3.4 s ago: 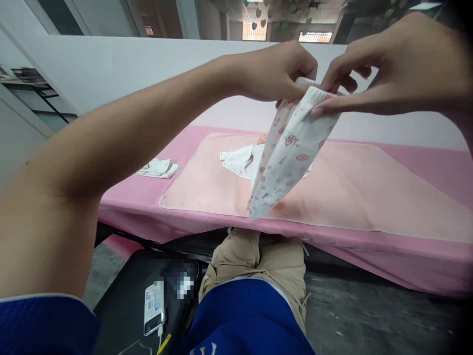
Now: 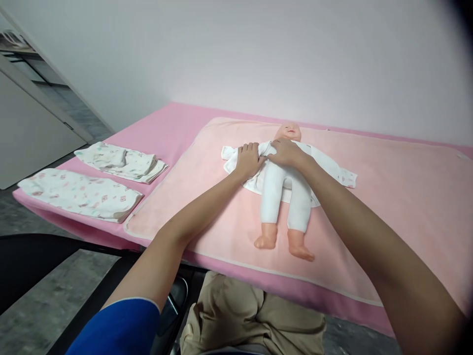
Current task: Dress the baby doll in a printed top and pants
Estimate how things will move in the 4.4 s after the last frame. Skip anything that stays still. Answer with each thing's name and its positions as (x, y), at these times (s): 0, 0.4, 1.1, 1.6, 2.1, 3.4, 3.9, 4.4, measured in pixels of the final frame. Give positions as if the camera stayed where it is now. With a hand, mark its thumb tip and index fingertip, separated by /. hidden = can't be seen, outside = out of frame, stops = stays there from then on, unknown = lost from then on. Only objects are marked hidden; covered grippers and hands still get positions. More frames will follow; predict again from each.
white baby top with pink print: (256, 176) (253, 176) (274, 174) (261, 172) (321, 188) (317, 187) (319, 183) (316, 182)
baby doll: (287, 177) (286, 177) (308, 176) (294, 178) (294, 179) (281, 178) (280, 178) (283, 169)
left hand: (262, 156)/(259, 149) (256, 153)/(259, 148) (252, 146)/(254, 149) (255, 136)/(255, 141) (305, 157)/(303, 155) (304, 151)/(299, 142) (302, 152)/(298, 140) (260, 153)/(253, 142)
right hand: (269, 156)/(270, 150) (261, 154)/(270, 145) (301, 142)/(305, 136) (276, 149)/(281, 140) (313, 164)/(311, 155) (323, 173)/(323, 166) (337, 170)/(335, 159) (314, 157)/(323, 161)

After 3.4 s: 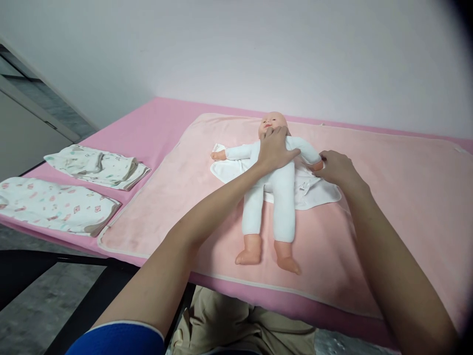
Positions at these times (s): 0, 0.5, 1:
baby doll: (272, 179) (272, 179) (274, 169)
left hand: (296, 150)/(291, 140) (294, 151)/(290, 138) (250, 154)/(242, 141)
right hand: (316, 173)/(317, 165) (330, 172)/(329, 158) (307, 157)/(317, 160)

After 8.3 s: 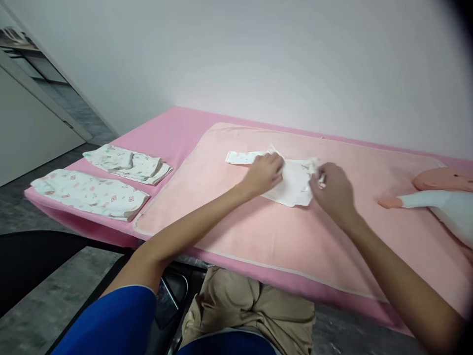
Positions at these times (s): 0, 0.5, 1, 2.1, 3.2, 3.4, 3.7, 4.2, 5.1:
white baby top with pink print: (290, 180) (282, 179) (280, 216) (285, 215) (382, 326) hidden hidden hidden hidden
left hand: (274, 175)/(275, 172) (249, 188)/(253, 183) (261, 202)/(257, 192) (286, 167)/(270, 167) unknown
right hand: (315, 180)/(316, 182) (303, 204)/(300, 205) (324, 227)/(315, 218) (325, 182)/(323, 186) (461, 224)/(444, 232) outside/(455, 232) unknown

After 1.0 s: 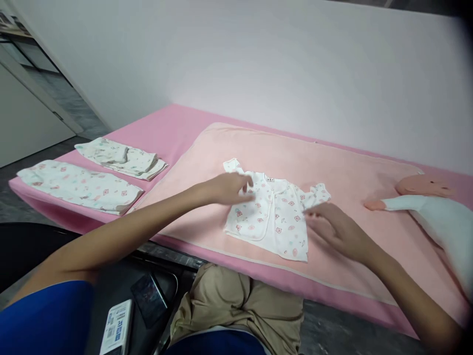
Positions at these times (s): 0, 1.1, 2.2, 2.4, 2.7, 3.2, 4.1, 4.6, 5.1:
white baby top with pink print: (272, 214) (277, 212) (346, 289) (373, 332) hidden hidden hidden hidden hidden
left hand: (254, 200)/(251, 190) (278, 166)/(264, 166) (392, 140)/(294, 162) unknown
right hand: (312, 224)/(305, 216) (314, 181)/(313, 186) (410, 207)/(404, 218) (421, 200)/(410, 217) unknown

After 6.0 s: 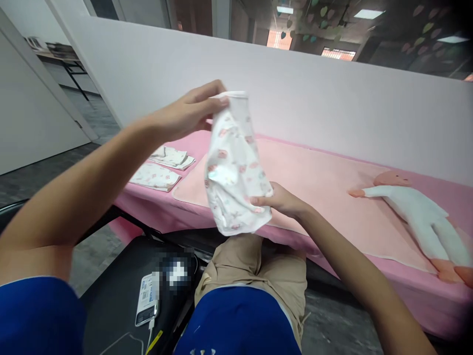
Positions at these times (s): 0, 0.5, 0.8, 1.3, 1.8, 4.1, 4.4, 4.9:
white baby top with pink print: (235, 168) (139, 158) (152, 179) (141, 175) stops
white baby top with green print: (173, 156) (173, 156) (173, 156) (173, 156) (173, 156) (201, 121) (285, 173) (326, 204)
left hand: (231, 102)/(222, 112) (108, 123)/(102, 129) (146, 167)/(146, 161) (167, 174)/(165, 165) (168, 175)/(162, 166) (211, 123)/(207, 119) (289, 147)/(283, 141) (332, 187)/(329, 184)
right hand: (250, 204)/(241, 189) (161, 163)/(168, 158) (182, 180)/(180, 174) (217, 183)/(216, 183) (245, 189)/(244, 191) (253, 175)/(251, 167) (281, 166)/(285, 146) (326, 198)/(330, 191)

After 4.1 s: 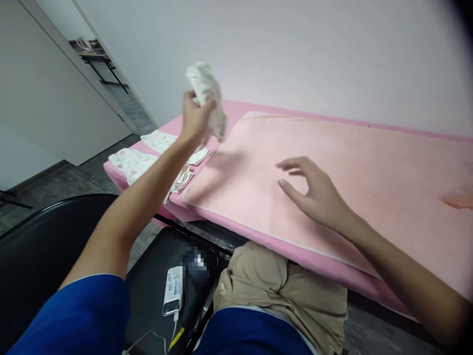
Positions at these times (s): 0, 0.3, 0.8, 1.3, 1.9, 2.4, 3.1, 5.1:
white baby top with green print: (207, 99) (338, 187) (431, 280) (363, 215) (316, 190) (317, 178) (326, 172) (318, 161)
left hand: (221, 100)/(217, 96) (366, 138)/(346, 122) outside (343, 125)/(326, 127) (282, 157)/(273, 154) (280, 144)/(273, 144) (317, 161)/(304, 158) unknown
right hand: (282, 182)/(279, 168) (342, 180)/(357, 137) outside outside (373, 181)/(380, 183) (373, 163)/(380, 165) (303, 188)/(314, 190) (281, 183)/(273, 169)

